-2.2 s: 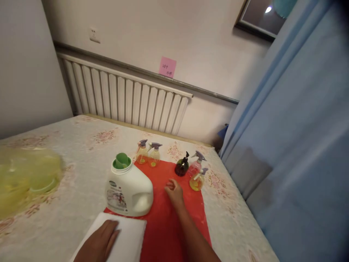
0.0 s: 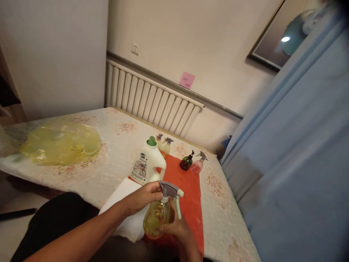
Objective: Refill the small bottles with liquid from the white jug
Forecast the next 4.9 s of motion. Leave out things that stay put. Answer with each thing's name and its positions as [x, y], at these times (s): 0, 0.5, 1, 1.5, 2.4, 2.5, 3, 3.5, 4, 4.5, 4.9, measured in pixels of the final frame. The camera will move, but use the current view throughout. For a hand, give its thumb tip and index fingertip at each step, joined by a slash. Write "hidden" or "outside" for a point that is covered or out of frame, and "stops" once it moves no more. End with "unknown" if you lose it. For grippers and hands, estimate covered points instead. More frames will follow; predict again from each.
clear yellow spray bottle: [158, 218] [156, 220] [157, 218] [158, 213] [162, 209] [162, 210] [171, 184] [167, 147] [165, 144] stops
grey trigger spray head: [170, 190] [166, 186] [165, 184] [165, 174] [160, 174] [155, 173] [120, 165] [125, 182] stops
left hand: [166, 197]/[174, 190] [167, 203]/[166, 191] [164, 201]/[165, 193] [167, 189]/[166, 181] [162, 183]/[165, 177] [159, 180]/[162, 173] [124, 171]/[125, 168] [124, 189]/[129, 186] stops
right hand: [159, 231]/[159, 202] [155, 232]/[159, 197] [155, 229]/[160, 194] [154, 225]/[162, 192] [159, 221]/[164, 192] [159, 221]/[164, 191] [169, 192]/[172, 172] [168, 154]/[167, 140] [171, 148]/[165, 136] [172, 146]/[165, 136] [172, 145]/[164, 134]

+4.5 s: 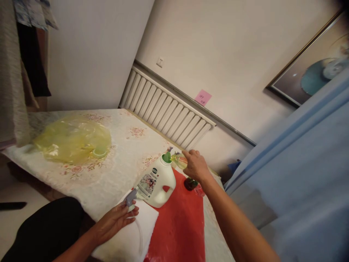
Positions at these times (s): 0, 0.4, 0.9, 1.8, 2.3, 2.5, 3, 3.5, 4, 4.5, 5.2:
clear yellow spray bottle: [182, 161] [181, 160] [181, 159] [178, 155] [176, 155] [177, 158] [185, 206] [183, 220] [182, 235] [177, 239] [173, 242]
grey trigger spray head: [131, 197] [130, 197] [131, 197] [130, 198] [131, 197] [132, 196] [147, 168] [168, 176] [183, 198] [182, 203] [180, 207]
left hand: [129, 205]/[134, 202] [130, 205]/[134, 202] [130, 205]/[134, 202] [129, 206]/[134, 202] [129, 205]/[134, 202] [132, 204]/[137, 201] [150, 179]/[151, 173] [175, 188]/[172, 179] [186, 212]/[186, 200] [180, 216]/[183, 204] [181, 220]/[183, 206]
right hand: [189, 167]/[182, 154] [190, 165]/[182, 152] [189, 163]/[182, 151] [184, 157]/[177, 147] [180, 155]/[174, 147] [183, 160]/[176, 149] [181, 214]/[186, 192] unknown

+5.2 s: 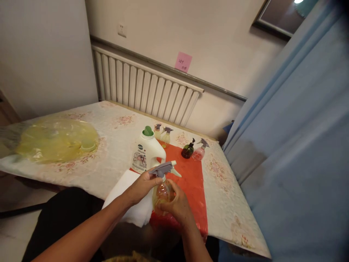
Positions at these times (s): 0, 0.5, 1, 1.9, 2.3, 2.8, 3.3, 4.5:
left hand: [164, 179]/[167, 168] [166, 175]/[170, 167] [170, 178]/[172, 173] [168, 177]/[171, 175] [169, 174]/[170, 171] [169, 176]/[172, 173] [168, 175]/[169, 173] [168, 179]/[174, 173]
right hand: [158, 206]/[163, 180] [158, 206]/[162, 184] [160, 205]/[166, 180] [161, 207]/[165, 182] [162, 207]/[167, 182] [162, 206]/[166, 184] [162, 205]/[165, 183] [161, 208]/[163, 189]

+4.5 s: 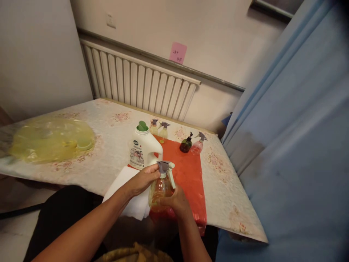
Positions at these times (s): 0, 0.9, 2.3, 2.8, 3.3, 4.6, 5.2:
clear yellow spray bottle: [162, 194] [170, 148] [147, 138] [147, 138] [147, 138] hidden hidden
grey trigger spray head: [164, 167] [173, 140] [148, 133] [148, 133] [148, 133] hidden hidden
dark green round bottle: [186, 145] [186, 145] [186, 145] [185, 144] [184, 143] [152, 200] [155, 200]
black pump dispenser head: [190, 136] [190, 136] [190, 136] [189, 135] [187, 135] [156, 178] [154, 177]
left hand: [163, 173]/[170, 167] [141, 178]/[141, 177] [140, 181]/[139, 177] unknown
right hand: [157, 201]/[160, 184] [167, 152]/[171, 145] [179, 147]/[184, 146] [181, 145]/[190, 143] [179, 142]/[186, 142] [151, 209]/[155, 182] [152, 209]/[156, 182]

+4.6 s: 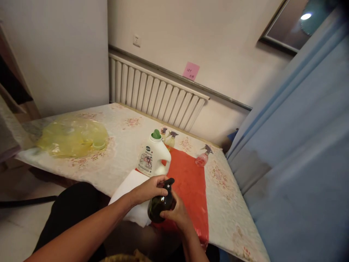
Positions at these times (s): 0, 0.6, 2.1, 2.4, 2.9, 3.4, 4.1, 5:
dark green round bottle: [161, 206] [162, 207] [163, 205] [163, 206] [164, 205] [173, 201] [180, 164] [168, 134]
black pump dispenser head: [168, 184] [168, 182] [163, 170] [164, 171] [148, 162] [137, 174] [137, 177] [135, 177]
left hand: [168, 195]/[171, 186] [167, 193]/[165, 183] [166, 175]/[164, 170] [167, 180]/[168, 172] [151, 163]/[150, 162] [139, 175]/[138, 174] [140, 178]/[142, 178] [137, 178]/[141, 179]
right hand: [159, 215]/[164, 189] [159, 216]/[164, 189] [160, 217]/[166, 190] [160, 216]/[166, 190] [162, 216]/[166, 190] [172, 208]/[175, 187] [177, 171]/[179, 157] [170, 140]/[169, 129]

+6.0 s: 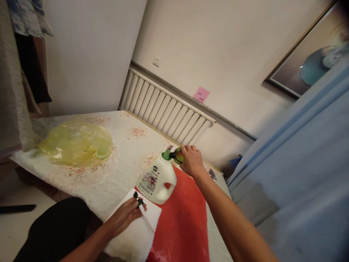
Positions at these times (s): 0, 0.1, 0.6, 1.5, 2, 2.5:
right hand: [182, 160]/[181, 149] [182, 160]/[181, 149] [182, 159]/[181, 149] [184, 158]/[180, 146] [183, 157]/[178, 145] [180, 151]/[175, 143]

